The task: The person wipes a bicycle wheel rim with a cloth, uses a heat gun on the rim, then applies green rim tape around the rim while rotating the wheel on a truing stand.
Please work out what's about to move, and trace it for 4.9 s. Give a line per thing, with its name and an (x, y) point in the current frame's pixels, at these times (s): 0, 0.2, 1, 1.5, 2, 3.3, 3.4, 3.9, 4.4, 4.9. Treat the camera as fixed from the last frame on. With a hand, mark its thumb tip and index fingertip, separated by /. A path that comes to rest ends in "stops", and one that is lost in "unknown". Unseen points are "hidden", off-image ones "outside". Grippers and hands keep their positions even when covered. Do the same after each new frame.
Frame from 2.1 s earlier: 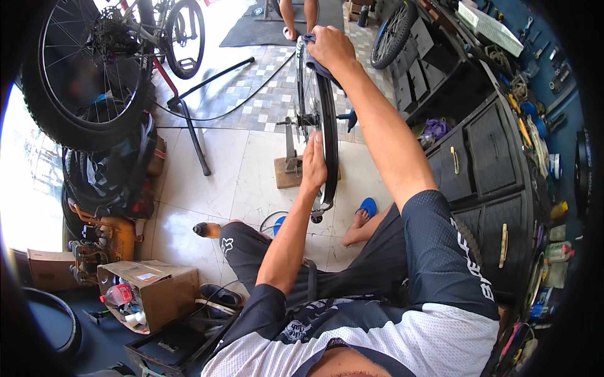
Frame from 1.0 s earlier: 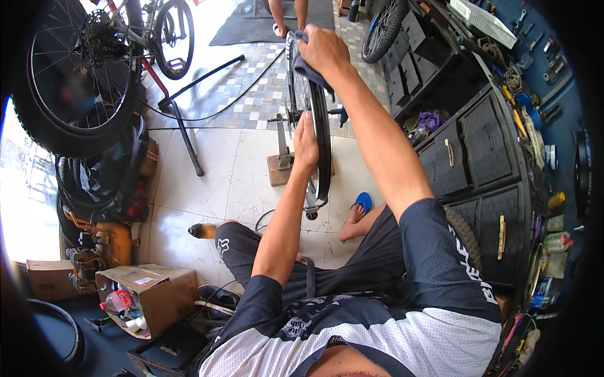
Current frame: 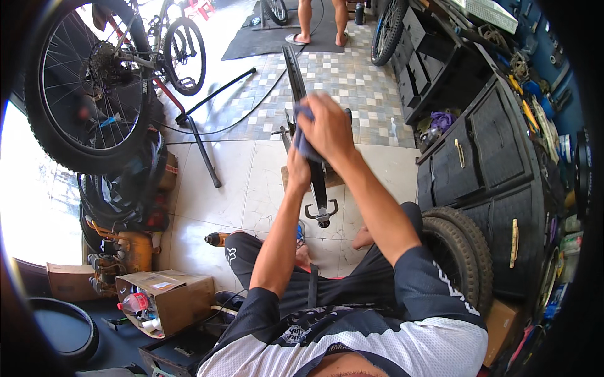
purple-grey cloth: (303, 134) (298, 73) (312, 123) (316, 168) (310, 79) (311, 77) (311, 78) (310, 151) (309, 113) (306, 130)
left hand: (298, 137)/(310, 132) (303, 164)/(314, 160) (318, 186)/(323, 186) (287, 90)/(298, 88) (312, 137)/(325, 144) (321, 187)/(327, 180) (321, 188)/(328, 183) (272, 70)/(283, 70) (306, 143)/(320, 146) (303, 122)/(315, 129)
right hand: (301, 114)/(306, 107) (290, 50)/(293, 43) (306, 101)/(311, 92) (317, 149)/(319, 140) (303, 58)/(308, 50) (297, 53)/(296, 38) (296, 51)/(295, 37) (308, 128)/(313, 121) (303, 87)/(310, 81) (306, 106)/(311, 97)

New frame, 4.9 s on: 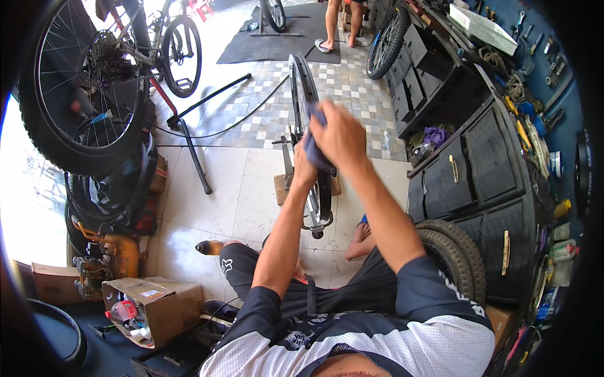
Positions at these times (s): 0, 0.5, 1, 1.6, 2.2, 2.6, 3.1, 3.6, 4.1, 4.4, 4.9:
purple-grey cloth: (315, 143) (318, 159) (314, 97) (328, 193) (317, 94) (320, 210) (317, 113) (312, 101) (348, 259) (441, 268) (484, 306)
left hand: (310, 134)/(319, 142) (312, 164)/(314, 154) (308, 186)/(311, 181) (301, 97)/(321, 107) (308, 193)/(314, 190) (294, 73)/(308, 79) (311, 165)/(326, 170) (316, 166)/(318, 162) (305, 113)/(318, 124) (296, 118)/(298, 119) (314, 124)/(297, 119)
right hand: (317, 118)/(323, 110) (318, 135)/(322, 127) (310, 71)/(313, 63) (323, 179)/(328, 170) (308, 71)/(313, 65) (324, 194)/(329, 185) (311, 87)/(316, 83) (309, 82)/(315, 76) (344, 246)/(347, 239) (438, 255)/(446, 246) (492, 299)/(500, 297)

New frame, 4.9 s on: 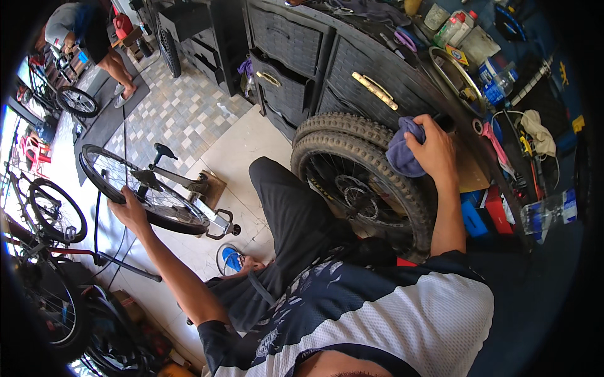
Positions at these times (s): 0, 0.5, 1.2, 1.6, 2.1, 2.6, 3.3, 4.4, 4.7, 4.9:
black bicycle wheel with white decals, no tire: (143, 188) (137, 189) (137, 189) (137, 189) (137, 189) (137, 189) (137, 189) (126, 179) stops
yellow and black heat gun: (189, 319) (189, 319) (212, 308) (206, 309) (123, 315) (173, 172) (186, 175) (179, 221) stops
left hand: (124, 184)/(118, 191) (146, 285)/(148, 288) (213, 299)/(218, 302) (204, 312)/(205, 311) (128, 348)/(138, 350) (149, 219)/(182, 229) (156, 216)/(190, 210) (184, 240)/(187, 245) (208, 241)/(209, 245) (197, 242)/(199, 242)
right hand: (408, 135)/(417, 124) (289, 213)/(274, 182) (294, 214)/(279, 189) (272, 222)/(262, 204) (201, 284)/(182, 271) (228, 223)/(191, 205) (219, 231)/(201, 212) (217, 262)/(204, 256) (211, 261)/(201, 255) (211, 263)/(201, 258)

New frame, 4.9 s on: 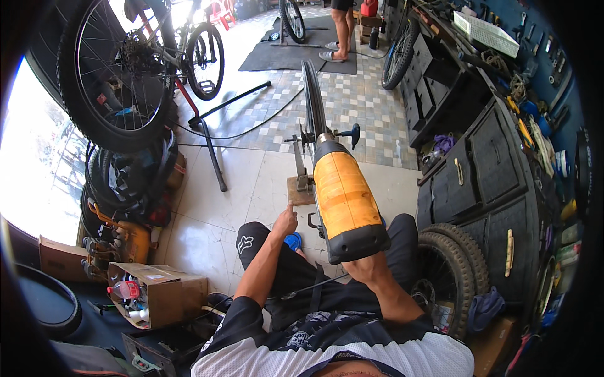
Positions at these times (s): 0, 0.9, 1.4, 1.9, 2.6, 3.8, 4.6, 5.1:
black bicycle wheel with white decals, no tire: (316, 123) (318, 136) (319, 136) (313, 147) (314, 141) stops
yellow and black heat gun: (346, 201) (362, 211) (359, 218) (359, 230) (358, 221) (353, 219) stops
left hand: (298, 210)/(297, 211) (312, 215)/(305, 207) (323, 230)/(320, 225) (326, 245)/(320, 236) (267, 205)/(258, 213) stops
right hand: (339, 248)/(339, 239) (348, 265)/(348, 251) (349, 276)/(349, 262) (352, 284)/(351, 270) (354, 280)/(350, 267) (347, 278)/(344, 271) (347, 278)/(343, 271) (347, 277)/(345, 266)

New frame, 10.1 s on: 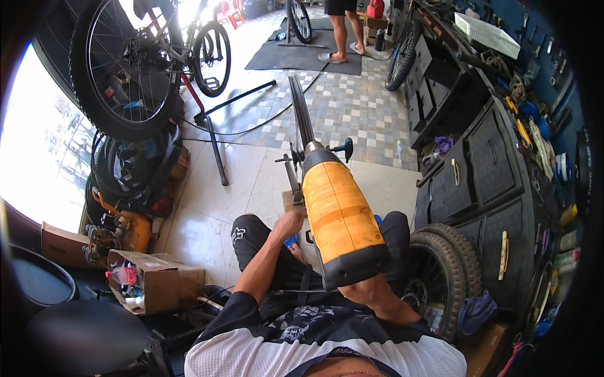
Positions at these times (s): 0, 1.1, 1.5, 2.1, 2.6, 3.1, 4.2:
yellow and black heat gun: (341, 215) (336, 207) (342, 205) stops
left hand: (301, 214)/(303, 206) (311, 198)/(312, 174) (296, 169)/(296, 149) (293, 190)/(300, 173) (294, 225)/(302, 209) (305, 190)/(307, 165) (298, 223)/(299, 219)

